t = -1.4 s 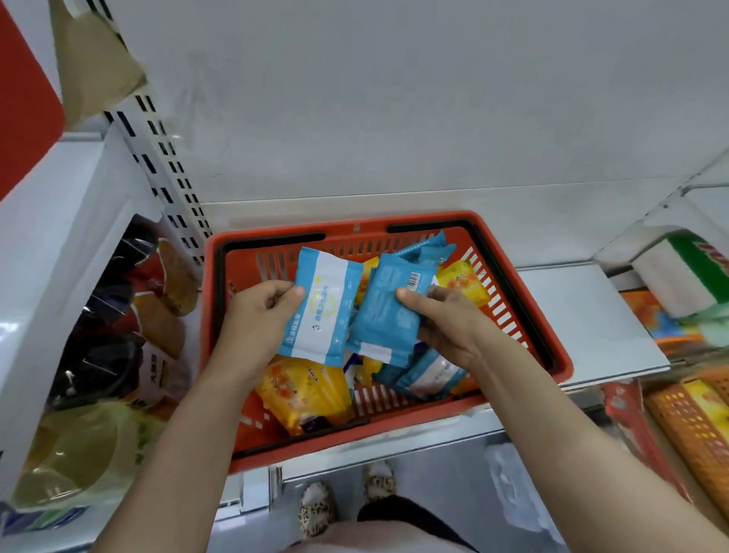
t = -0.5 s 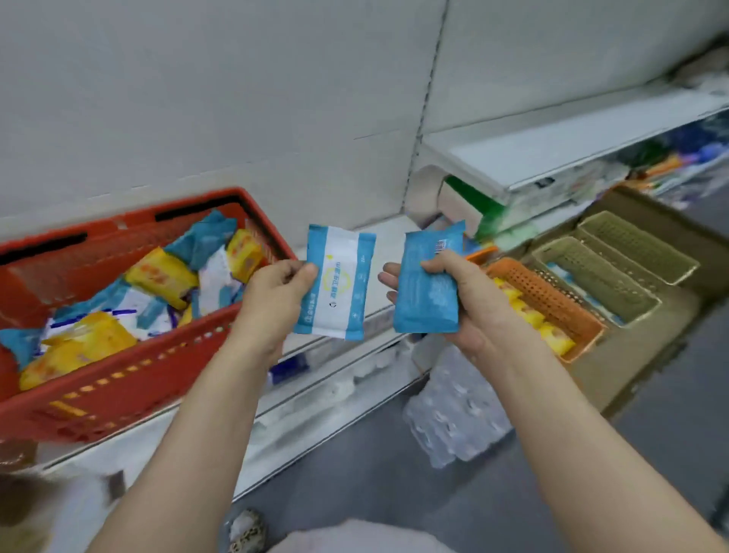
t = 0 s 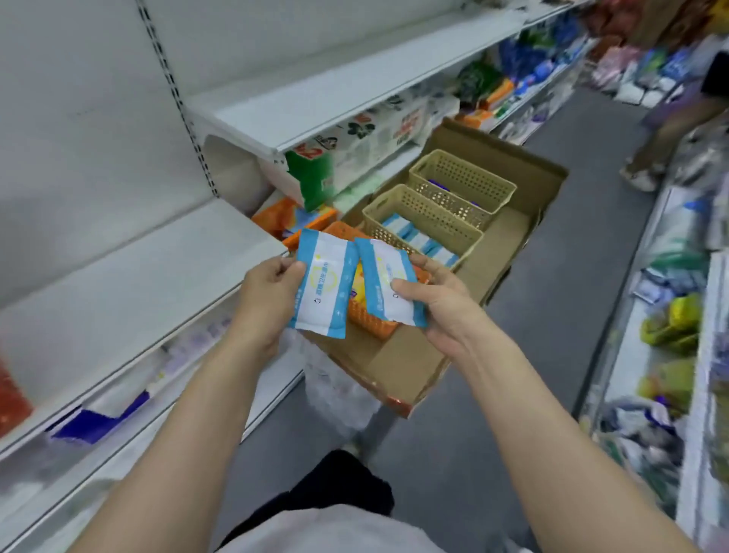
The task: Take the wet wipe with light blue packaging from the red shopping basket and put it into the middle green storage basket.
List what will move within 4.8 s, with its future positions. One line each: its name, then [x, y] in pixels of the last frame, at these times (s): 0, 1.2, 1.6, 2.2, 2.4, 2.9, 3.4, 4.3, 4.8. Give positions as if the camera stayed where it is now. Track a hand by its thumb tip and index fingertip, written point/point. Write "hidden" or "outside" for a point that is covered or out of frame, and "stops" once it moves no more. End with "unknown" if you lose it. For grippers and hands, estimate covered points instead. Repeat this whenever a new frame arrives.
light blue wet wipe pack: [323, 283] [397, 227] [394, 234] [395, 228] [407, 230] [423, 225] [420, 240] stops
light blue wet wipe pack: [391, 282] [401, 216] [390, 225] stops
left hand: [300, 266]/[311, 275] [380, 218]/[385, 223] [376, 226]/[379, 234] [380, 218]/[381, 225] [395, 217]/[395, 223] [413, 219]/[404, 221] [404, 236]/[392, 234] [405, 237]/[393, 233] [406, 232]/[387, 236]
right hand: [387, 290]/[404, 264] [406, 211]/[402, 205] [395, 218]/[393, 206] [416, 236]/[411, 223] [401, 198]/[393, 196] [422, 222]/[414, 221] [434, 256]/[420, 254] [434, 261]/[423, 255] [432, 251]/[426, 242]

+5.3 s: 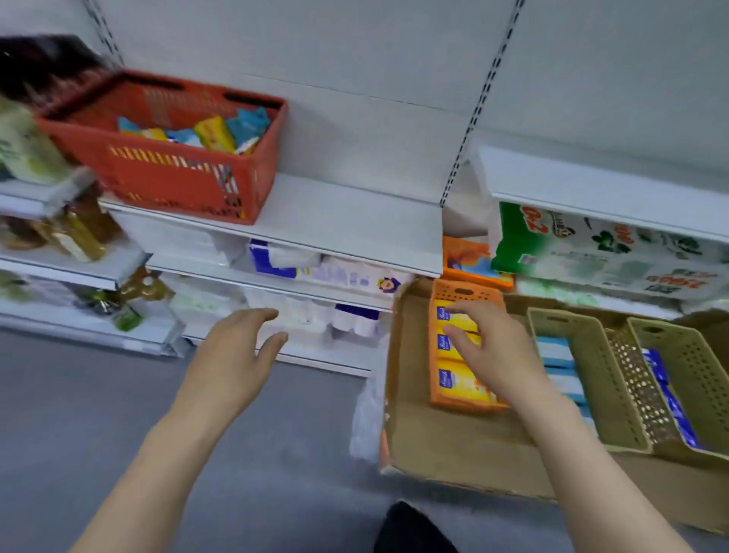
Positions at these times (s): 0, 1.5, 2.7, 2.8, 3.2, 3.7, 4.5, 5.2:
light blue wet wipe pack: hidden [162, 107] [159, 92] [159, 86] [182, 89] [267, 142] [492, 288] [532, 307]
light blue wet wipe pack: [247, 124] [247, 124] [218, 108] [215, 112] [201, 113] [287, 178] [517, 354] [592, 338]
left hand: [281, 333]/[274, 313] [168, 107]/[175, 99] [157, 91]/[155, 94] [158, 86]/[159, 88] [180, 91]/[182, 95] [266, 148]/[265, 148] [483, 284]/[480, 283] [528, 309]/[523, 296]
right hand: [448, 329]/[446, 310] [208, 168]/[217, 163] [216, 100]/[224, 103] [214, 98]/[225, 106] [195, 96]/[198, 102] [274, 147]/[291, 163] [517, 347]/[524, 349] [595, 331]/[591, 333]

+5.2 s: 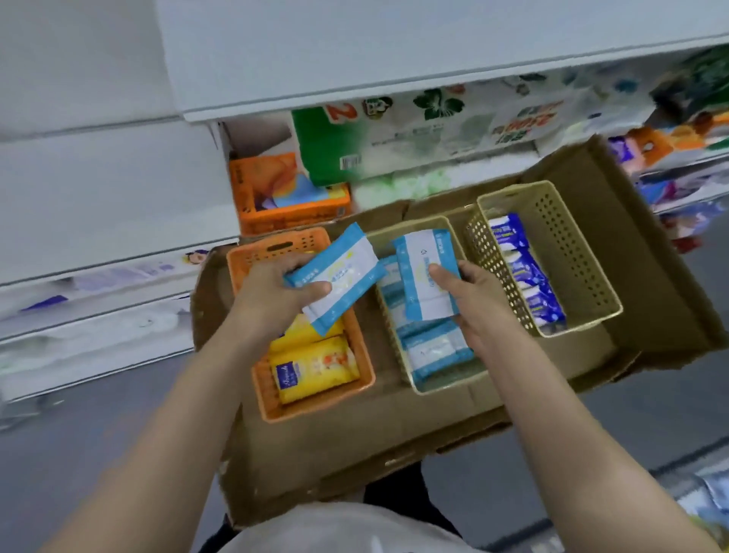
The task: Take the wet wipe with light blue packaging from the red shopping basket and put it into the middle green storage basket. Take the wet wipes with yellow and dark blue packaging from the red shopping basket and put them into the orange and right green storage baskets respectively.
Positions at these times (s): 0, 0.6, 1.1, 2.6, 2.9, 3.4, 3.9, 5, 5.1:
light blue wet wipe pack: [336, 277] [352, 270] [360, 301] [416, 308] [416, 309] [422, 310] stops
light blue wet wipe pack: [429, 274] [424, 270] [393, 269] [409, 266] stops
left hand: [331, 284]/[325, 259] [342, 271]/[326, 266] [349, 300]/[328, 294] [392, 300]/[377, 272] [393, 301]/[380, 271] [393, 300]/[376, 283] [39, 498]/[9, 457] outside outside
right hand: [427, 270]/[426, 269] [421, 262]/[420, 254] [402, 258]/[403, 244] [420, 289]/[411, 281] [419, 290]/[410, 282] [421, 288]/[420, 275] [274, 379]/[270, 338] outside outside

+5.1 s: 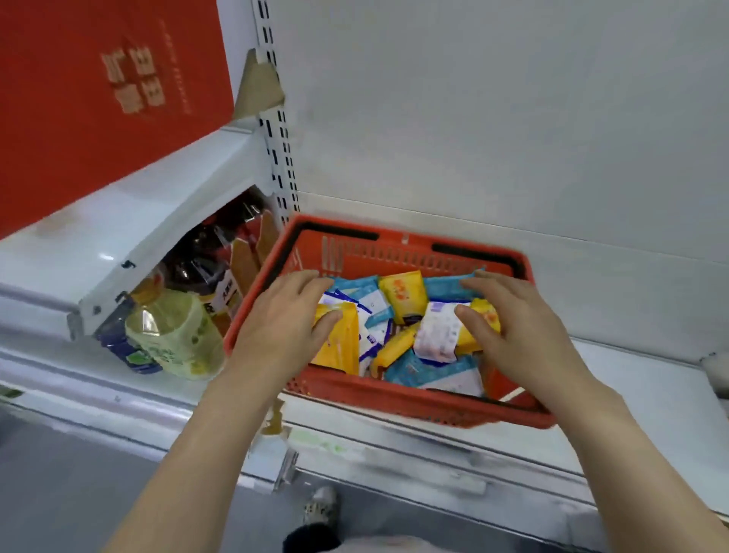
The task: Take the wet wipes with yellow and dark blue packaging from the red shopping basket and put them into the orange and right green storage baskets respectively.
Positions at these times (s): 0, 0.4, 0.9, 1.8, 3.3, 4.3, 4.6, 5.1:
dark blue and white wet wipe pack: [440, 331] [440, 331] [415, 291] [345, 268] outside outside outside outside
yellow wet wipe pack: [403, 295] [403, 295] [403, 295] [406, 281] outside outside outside outside
left hand: [337, 312]/[325, 283] [351, 286]/[347, 259] [370, 264]/[368, 252] [344, 273]/[336, 249] outside outside outside outside
right hand: [462, 309]/[463, 286] [419, 313]/[434, 294] [419, 295]/[426, 284] [401, 277]/[422, 285] outside outside outside outside

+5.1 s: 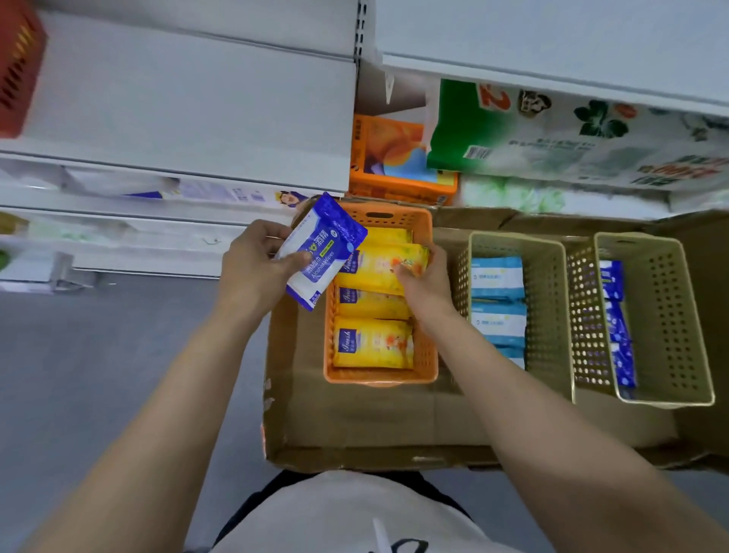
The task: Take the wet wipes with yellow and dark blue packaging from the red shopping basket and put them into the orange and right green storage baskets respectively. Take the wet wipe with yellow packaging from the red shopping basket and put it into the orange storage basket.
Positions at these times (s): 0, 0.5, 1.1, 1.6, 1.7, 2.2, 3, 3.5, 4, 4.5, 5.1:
dark blue and white wet wipe pack: [320, 250] [304, 269] [333, 281] [488, 311] [546, 306] [639, 324] [603, 324] [600, 321] [629, 336] [629, 336] hidden
yellow wet wipe pack: [382, 267] [369, 244] [368, 242] [380, 248] stops
left hand: [312, 247]/[287, 236] [297, 259]/[277, 246] [324, 260]/[314, 251] [468, 272]/[457, 270] [521, 277]/[516, 279] [620, 333]/[592, 306] [606, 333]/[584, 307] [607, 331]/[586, 305] [616, 330]/[589, 305] outside/[151, 527] outside
right hand: [398, 260]/[424, 241] [379, 255]/[392, 217] [374, 228]/[375, 219] [483, 300]/[486, 292] [546, 299]/[547, 291] [638, 316]/[630, 304] [598, 321]/[597, 297] [597, 317]/[596, 295] [640, 303]/[635, 287] [530, 428]/[522, 371] outside

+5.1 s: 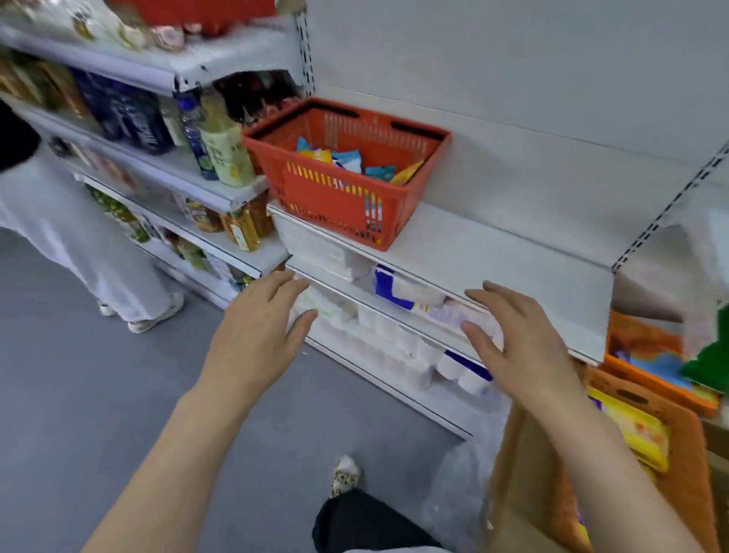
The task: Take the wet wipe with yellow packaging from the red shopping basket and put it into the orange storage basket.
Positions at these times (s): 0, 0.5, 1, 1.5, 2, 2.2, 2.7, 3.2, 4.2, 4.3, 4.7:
yellow wet wipe pack: hidden [357, 189] [357, 189] [350, 172] [352, 141] [367, 142] [361, 137] [361, 140] [528, 358] [557, 391] [693, 458]
yellow wet wipe pack: hidden [303, 159] [303, 159] [299, 157] [299, 157] [311, 129] [317, 121] [327, 120] [458, 289] [481, 313] [603, 335]
left hand: [310, 314]/[302, 285] [290, 160]/[288, 144] [321, 144]/[324, 136] [317, 154]/[310, 149] [315, 162]/[305, 154] [323, 119]/[314, 124] [323, 107]/[315, 122] [328, 124]/[331, 117] [469, 295]/[478, 269] [496, 306]/[499, 290] [621, 332]/[598, 320]
right hand: [467, 327]/[469, 297] [372, 165]/[378, 144] [347, 169]/[353, 164] [351, 170]/[358, 172] [343, 135]/[354, 146] [356, 143]/[362, 146] [345, 117]/[356, 148] [356, 133]/[364, 138] [520, 348]/[547, 357] [555, 383]/[579, 394] [696, 456]/outside

